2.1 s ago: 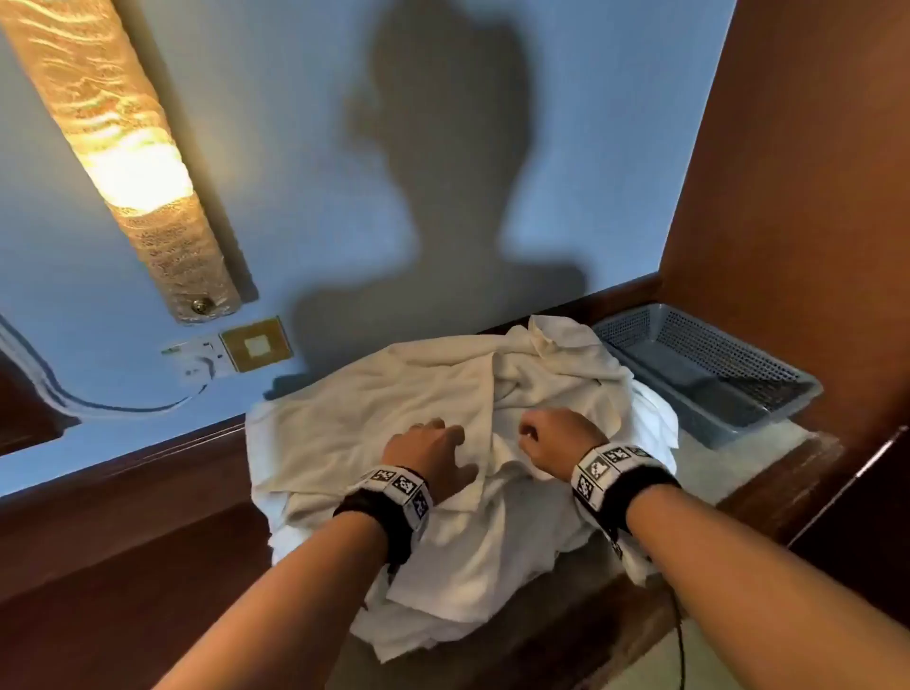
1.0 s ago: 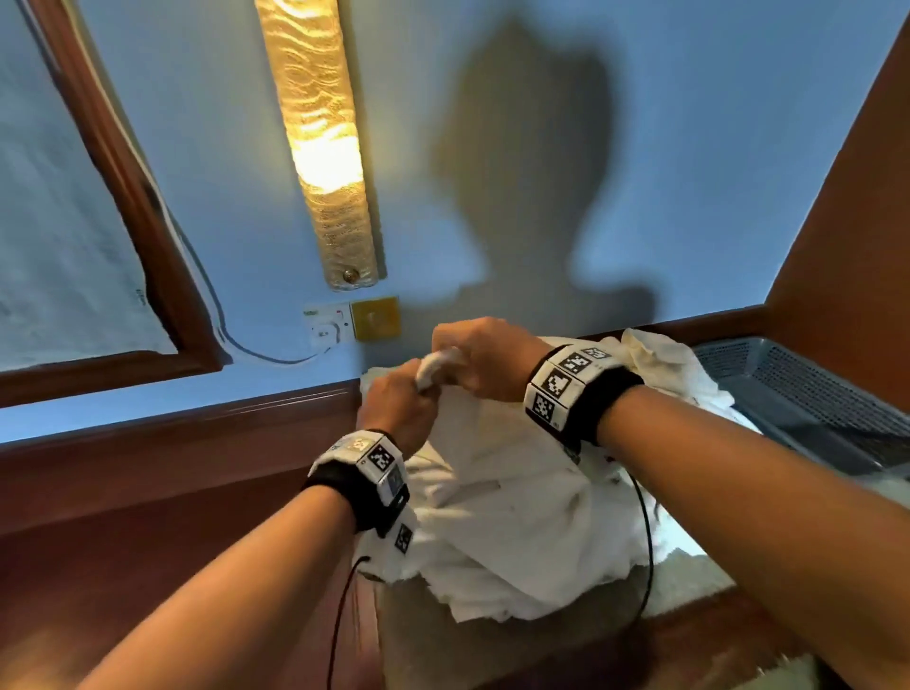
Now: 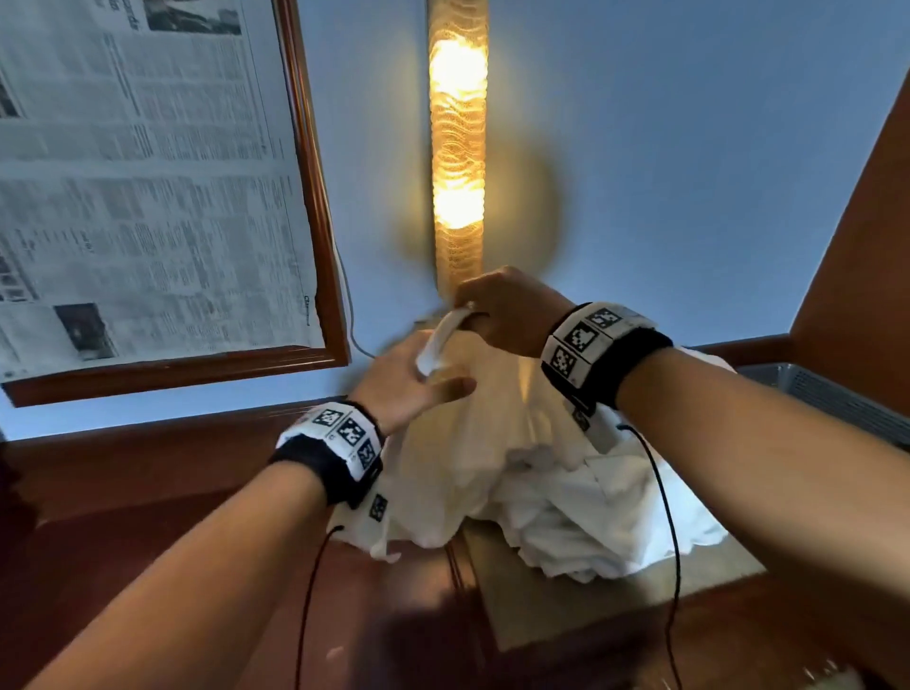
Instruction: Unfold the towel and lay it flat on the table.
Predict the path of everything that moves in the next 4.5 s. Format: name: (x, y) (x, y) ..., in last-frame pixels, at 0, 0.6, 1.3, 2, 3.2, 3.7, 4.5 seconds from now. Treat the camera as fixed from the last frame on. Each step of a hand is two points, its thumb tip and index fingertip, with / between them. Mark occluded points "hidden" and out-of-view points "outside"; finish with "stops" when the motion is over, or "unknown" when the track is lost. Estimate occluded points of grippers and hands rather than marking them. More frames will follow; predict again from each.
white hotel towel with gold lettering: (462, 434) (438, 438) (463, 425) (460, 423) (376, 537) (381, 689) (570, 668)
left hand: (474, 384)/(455, 350) (349, 360)/(318, 383) (406, 326)/(415, 345) (372, 280)/(376, 308) (377, 332)/(397, 362) (350, 384)/(365, 430) (517, 351)/(521, 402)
right hand: (464, 319)/(455, 323) (573, 350)/(582, 359) (437, 336)/(444, 327) (555, 351)/(546, 352) (436, 335)/(450, 363) (503, 518)/(516, 539) (639, 599)/(648, 614)

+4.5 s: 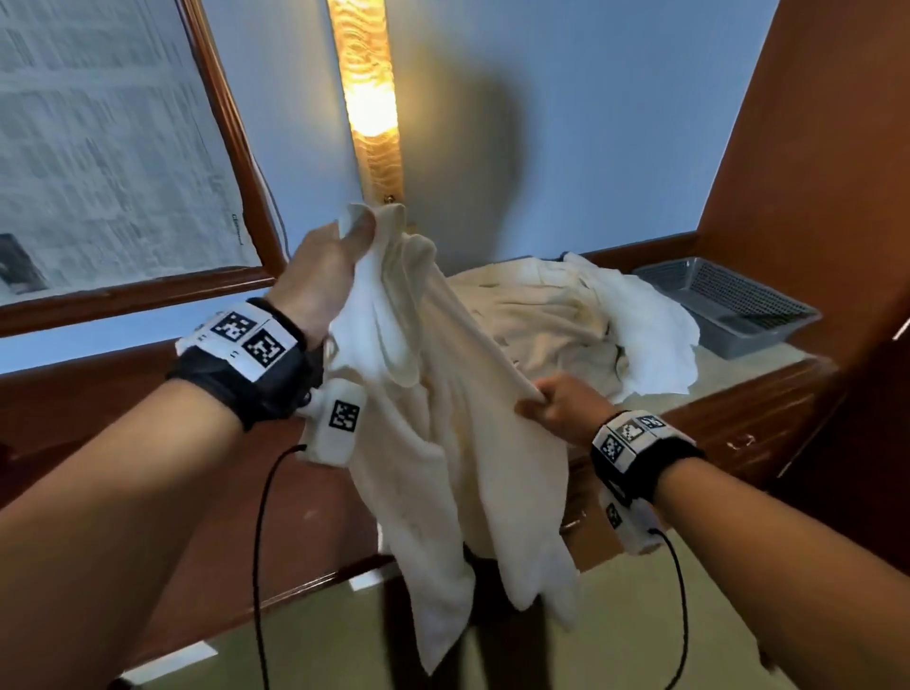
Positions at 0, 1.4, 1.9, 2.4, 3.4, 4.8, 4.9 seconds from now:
white hotel towel with gold lettering: (448, 427) (428, 566) (272, 463) (110, 480) (309, 497) (324, 524) (320, 511)
left hand: (383, 199)/(396, 245) (299, 336)/(311, 351) (112, 236)/(118, 202) (41, 217)/(39, 214) (296, 282)/(278, 319) (85, 260)/(84, 319) (38, 272)/(26, 328)
right hand: (518, 407)/(526, 417) (446, 282)/(420, 278) (132, 210)/(127, 219) (47, 194)/(52, 210) (291, 259)/(330, 281) (503, 480)/(502, 484) (537, 490)/(533, 492)

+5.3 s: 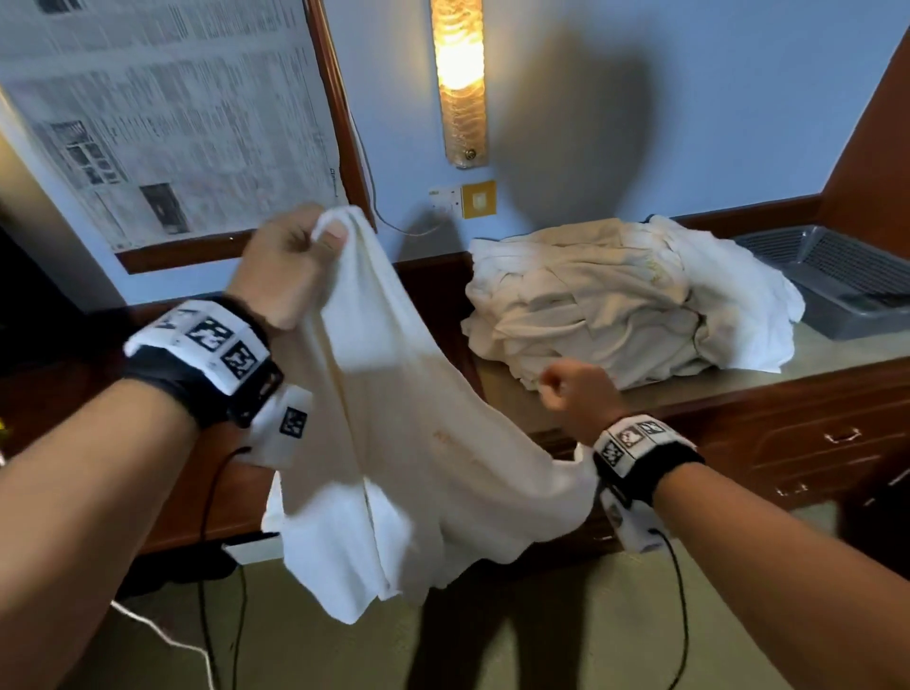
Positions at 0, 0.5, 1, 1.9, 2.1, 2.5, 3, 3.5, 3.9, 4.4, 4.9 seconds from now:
white hotel towel with gold lettering: (412, 448) (442, 445) (442, 435) (436, 447) (465, 432) (485, 416) (424, 424) (362, 417) (327, 471) (296, 479) (255, 497)
left hand: (340, 219)/(329, 257) (442, 231)/(432, 264) (320, 193)/(312, 236) (409, 290)/(383, 324) (419, 349)/(415, 363) (414, 345)/(403, 370) (376, 369)/(375, 384) (205, 431)/(205, 431) (164, 448)/(171, 436) (143, 424)/(132, 418) (17, 475)/(31, 475)
right hand: (545, 389)/(544, 393) (477, 337)/(490, 349) (653, 493)/(648, 495) (435, 252)/(436, 252) (434, 201)/(431, 207) (486, 240)/(482, 241) (429, 280)/(427, 279) (435, 275)/(439, 270) (436, 341)/(449, 345) (418, 381)/(422, 383) (461, 397)/(462, 388)

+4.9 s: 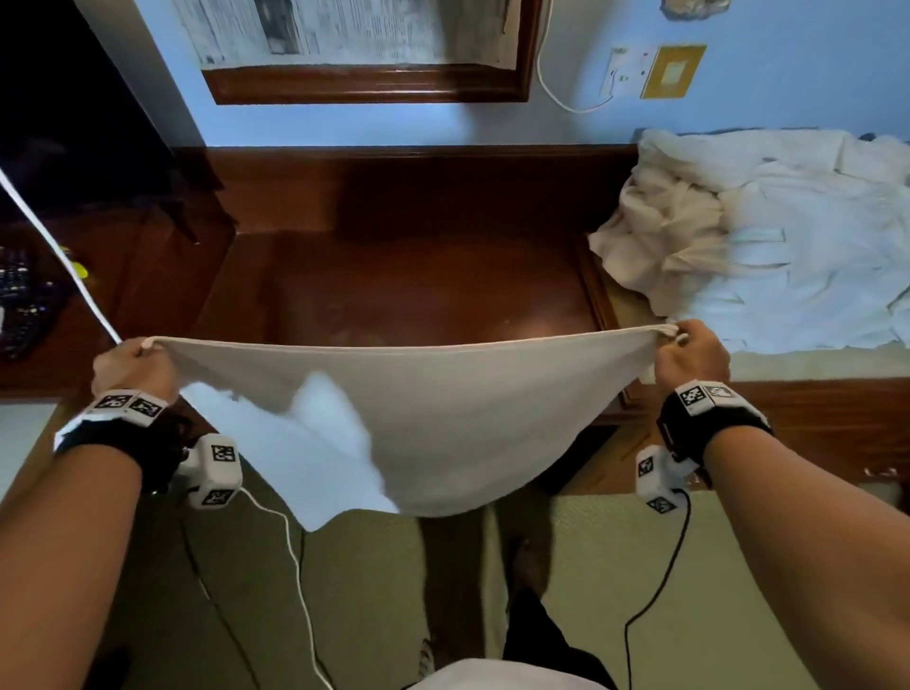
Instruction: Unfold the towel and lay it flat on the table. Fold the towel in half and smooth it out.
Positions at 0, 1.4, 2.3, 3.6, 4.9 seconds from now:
white hotel towel with gold lettering: (419, 420) (429, 322) (423, 314) (416, 305) (413, 312)
left hand: (149, 350)/(158, 350) (341, 289)/(323, 275) (359, 344)/(343, 323) (342, 388)/(325, 375) (373, 414)/(353, 377)
right hand: (677, 346)/(671, 333) (513, 288)/(523, 275) (499, 342)/(515, 321) (530, 385)/(544, 363) (539, 405)/(549, 366)

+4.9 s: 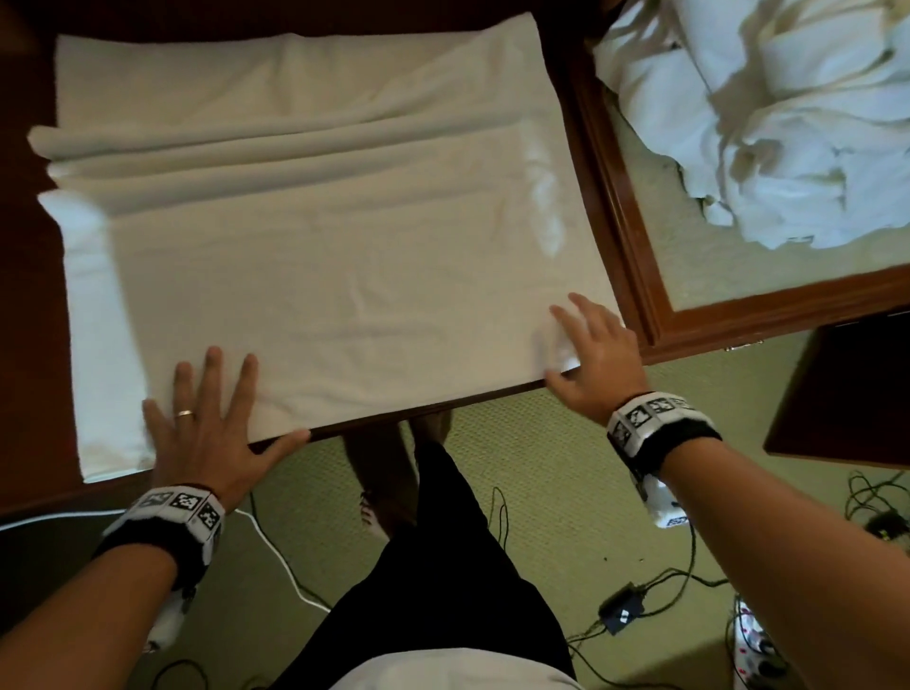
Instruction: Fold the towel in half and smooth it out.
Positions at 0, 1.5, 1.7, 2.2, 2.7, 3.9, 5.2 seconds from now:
white hotel towel with gold lettering: (327, 242) (334, 219) (338, 209) (345, 238) (345, 238) (345, 238) (347, 269)
left hand: (301, 431)/(249, 363) (75, 238)/(93, 252) (171, 270)/(152, 213) (279, 363)/(248, 317) (318, 376)/(285, 323) (221, 217)/(205, 208) (126, 272)/(114, 237)
right hand: (548, 371)/(557, 308) (555, 175)/(536, 180) (522, 199)/(516, 173) (471, 295)/(488, 252) (531, 262)/(548, 227) (472, 190)/(469, 175) (516, 168)/(528, 157)

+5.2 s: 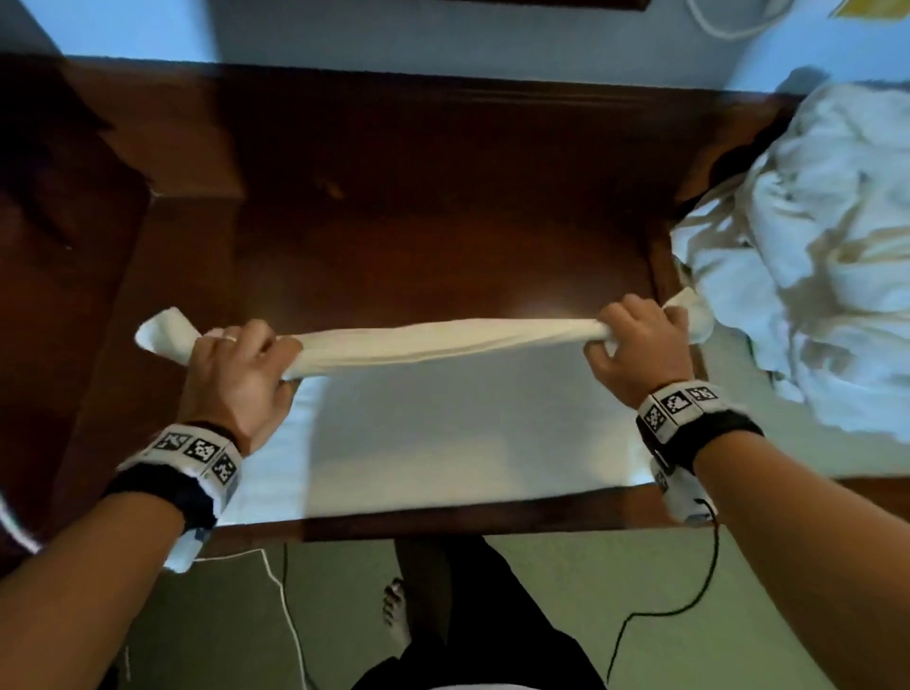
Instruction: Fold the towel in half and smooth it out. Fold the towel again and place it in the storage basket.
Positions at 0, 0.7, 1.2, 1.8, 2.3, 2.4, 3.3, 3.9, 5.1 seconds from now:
white hotel towel with gold lettering: (444, 405) (439, 430) (448, 425) (434, 424) (434, 424) (434, 424) (429, 410) (597, 295) (565, 367)
left hand: (280, 381)/(281, 355) (306, 529)/(319, 479) (232, 549)/(284, 479) (299, 480)/(288, 428) (398, 464)/(379, 413) (403, 458)/(385, 408) (435, 452)/(414, 399) (442, 441)/(427, 428) (445, 442)/(469, 426)
right hand: (597, 343)/(608, 333) (642, 501)/(610, 450) (606, 511)/(569, 463) (473, 486)/(473, 439) (590, 443)/(610, 405) (601, 431)/(626, 397) (641, 435)/(657, 429) (752, 167)/(770, 148) (590, 507)/(591, 484)

